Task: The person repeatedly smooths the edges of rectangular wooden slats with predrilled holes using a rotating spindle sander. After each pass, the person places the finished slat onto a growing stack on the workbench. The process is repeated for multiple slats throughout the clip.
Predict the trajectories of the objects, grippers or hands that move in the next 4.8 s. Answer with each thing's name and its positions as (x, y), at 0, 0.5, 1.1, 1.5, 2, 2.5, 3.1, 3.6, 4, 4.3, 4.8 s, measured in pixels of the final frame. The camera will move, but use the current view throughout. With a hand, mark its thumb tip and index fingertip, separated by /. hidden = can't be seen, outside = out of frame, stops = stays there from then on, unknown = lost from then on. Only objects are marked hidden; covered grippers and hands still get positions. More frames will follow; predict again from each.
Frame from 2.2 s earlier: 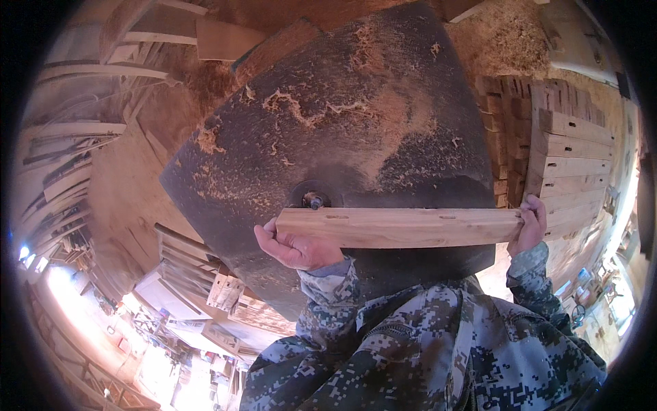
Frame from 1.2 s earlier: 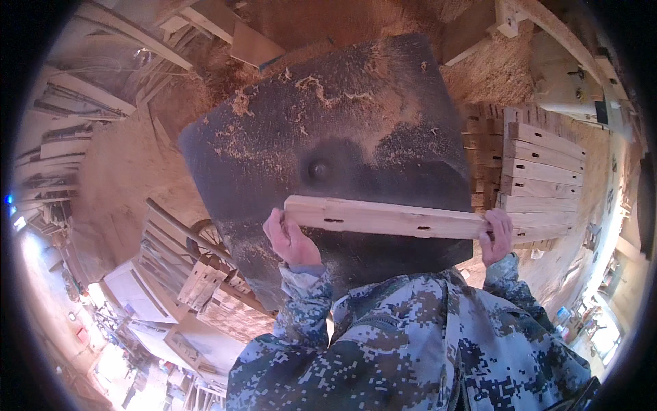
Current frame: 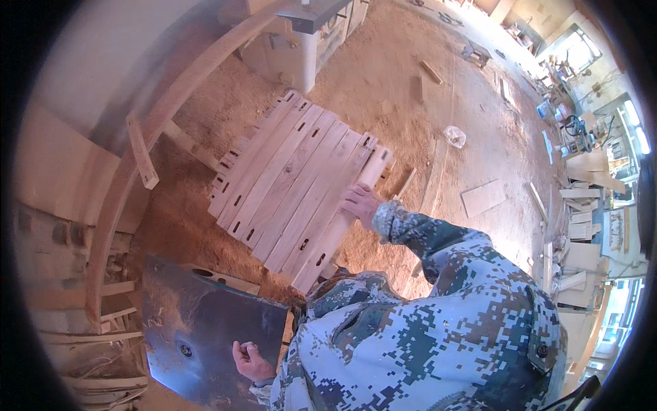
wooden slat with slotted holes: (341, 220) (348, 216) (331, 211) (338, 197) stops
wooden slat with slotted holes and a dark knot: hidden hidden hidden hidden hidden (317, 385) (315, 389) (308, 388) (317, 379) (295, 385) (247, 357)
left hand: (248, 346)/(236, 339) (252, 346)/(241, 339) (266, 354)/(254, 348) (284, 359)/(273, 355) (323, 357)/(314, 356) (331, 368)/(332, 367) (315, 389)/(307, 397) (280, 387)/(266, 392) (321, 381)/(317, 391) (292, 409)/(285, 400) (278, 371)/(265, 361)
right hand: (358, 216)/(340, 206) (329, 238)/(314, 216) (320, 219)/(306, 201) (339, 199)/(318, 176) (365, 182)/(355, 154) (385, 214)/(367, 204) (397, 247)/(380, 235) (416, 249)/(399, 234) (402, 273)/(383, 264) (329, 360)/(316, 350) (304, 356)/(274, 342)

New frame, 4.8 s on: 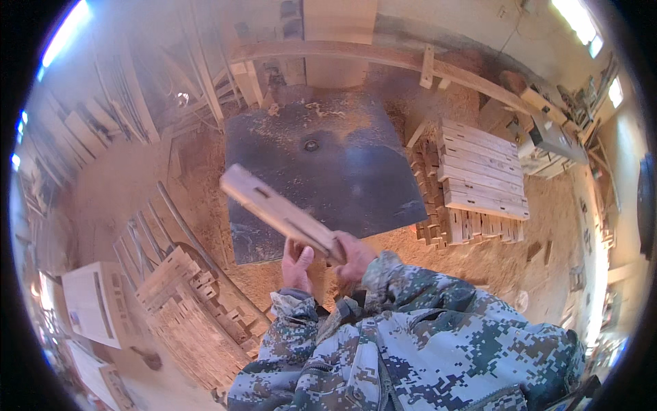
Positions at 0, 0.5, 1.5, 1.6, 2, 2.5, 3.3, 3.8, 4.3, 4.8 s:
wooden slat with slotted holes and a dark knot: (285, 215) (344, 187) (356, 202) (354, 202) (353, 201) (346, 198) (338, 199) (333, 206) (342, 193) (330, 204)
left hand: (303, 248)/(292, 234) (276, 313)/(263, 300) (293, 246)/(293, 228) (291, 244)/(291, 228) (339, 224)/(345, 207) (354, 184)/(351, 184) (343, 189)/(339, 185) (337, 192)/(336, 182) (346, 185)/(344, 176) (333, 197)/(331, 186)
right hand: (333, 267)/(333, 231) (374, 233)/(384, 202) (381, 246)/(393, 216) (381, 245)/(393, 215) (378, 242)/(388, 212) (373, 242)/(380, 215) (367, 243)/(372, 217) (369, 251)/(375, 223) (373, 235)/(378, 208) (363, 245)/(368, 217)

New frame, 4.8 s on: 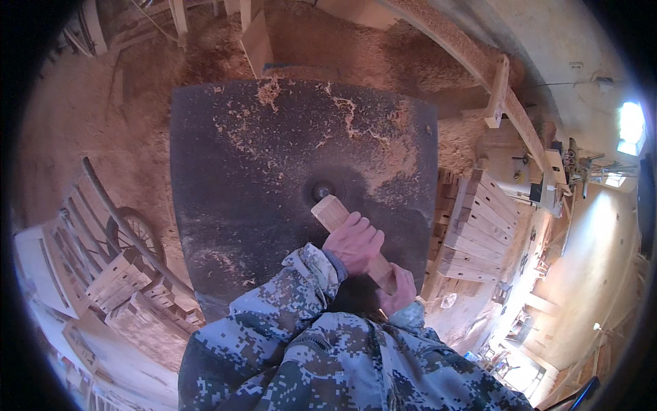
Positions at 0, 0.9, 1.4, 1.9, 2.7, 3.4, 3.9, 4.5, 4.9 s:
wooden slat with slotted holes and a dark knot: (357, 244) (364, 234) (368, 237) (369, 229) (349, 261) (368, 265) (361, 253) (324, 217) (237, 212)
left hand: (372, 253)/(374, 242) (382, 238)/(381, 233) (392, 246)/(395, 234) (388, 235)/(386, 228) (308, 251)/(300, 230) (306, 210)/(292, 189) (281, 193)/(255, 173) (174, 153)/(147, 142) (103, 190)/(106, 185)
right hand: (380, 291)/(392, 264) (387, 283)/(399, 258) (391, 285)/(403, 255) (393, 280)/(406, 254) (379, 295)/(387, 266) (406, 311)/(417, 295) (420, 290)/(420, 283) (408, 239)/(417, 222) (327, 213)/(336, 185)

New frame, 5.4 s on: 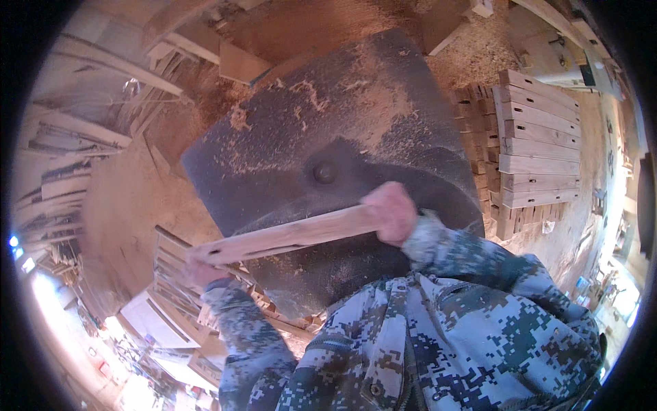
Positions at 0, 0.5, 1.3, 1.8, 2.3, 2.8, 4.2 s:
wooden slat with slotted holes and a dark knot: (287, 235) (405, 225) (398, 224) (393, 201) (389, 197) (378, 202) (328, 199)
left hand: (189, 254)/(187, 248) (304, 206)/(301, 201) (304, 197)/(297, 189) (283, 202)/(272, 195) (276, 207)/(265, 201) (269, 193)/(249, 201) (212, 218)/(202, 229)
right hand: (374, 215)/(367, 207) (503, 215)/(502, 212) (499, 229)/(498, 227) (503, 179)/(500, 177) (499, 166)/(498, 162) (488, 177)/(488, 176) (431, 147)/(432, 135)

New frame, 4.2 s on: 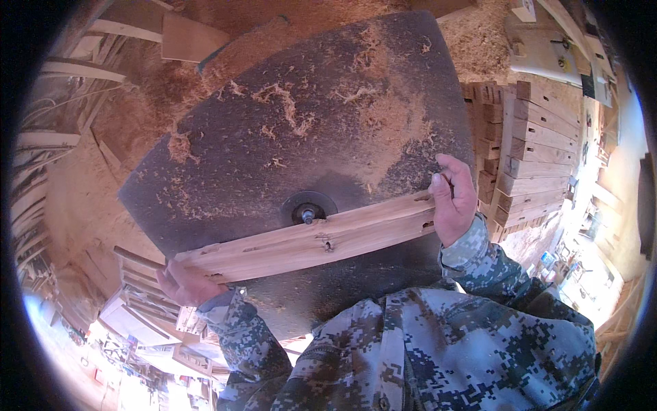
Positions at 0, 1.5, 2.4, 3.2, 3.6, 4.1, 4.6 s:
wooden slat with slotted holes and a dark knot: (308, 244) (275, 262) (267, 274) (514, 371) (472, 238) (389, 246) (373, 253)
left hand: (170, 262)/(162, 267) (163, 297)/(159, 300) (176, 313)/(164, 306) unknown
right hand: (436, 176)/(439, 158) (377, 191)/(359, 156) (366, 208)/(352, 175) (449, 384)/(476, 365) (509, 251)/(512, 220) (488, 229)/(488, 225) (471, 234)/(469, 231)

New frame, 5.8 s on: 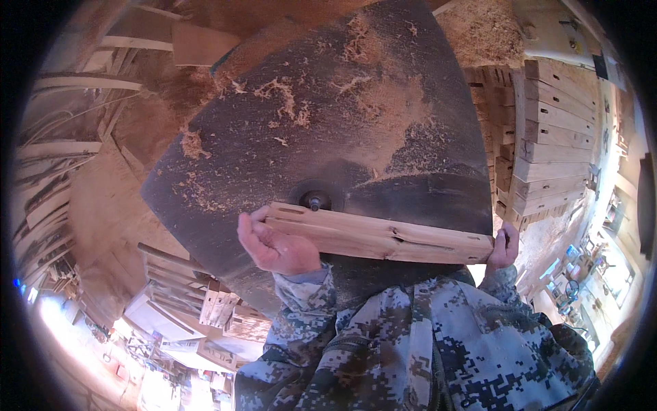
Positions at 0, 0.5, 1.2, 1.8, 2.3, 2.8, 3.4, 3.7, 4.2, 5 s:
wooden slat with slotted holes and a dark knot: (380, 237) (359, 231) (321, 231) (306, 240) (307, 247) (307, 252) (300, 257) (294, 265) (304, 269) (293, 256)
left hand: (256, 229)/(242, 212) (215, 238)/(204, 226) (163, 239)/(166, 231) (184, 274)/(185, 272) (209, 299)/(212, 295) (216, 302)/(217, 299) (215, 309)/(216, 305) (217, 316)/(221, 312) (210, 299)/(214, 297) (200, 293)/(207, 287)
right hand: (502, 233)/(504, 222) (501, 205)/(501, 195) (454, 196)/(453, 181) (402, 168)/(398, 146) (376, 160)/(366, 133) (375, 166)/(367, 140) (365, 176)/(356, 146) (343, 193)/(327, 165) (383, 204)/(383, 180) (380, 174)/(374, 144)

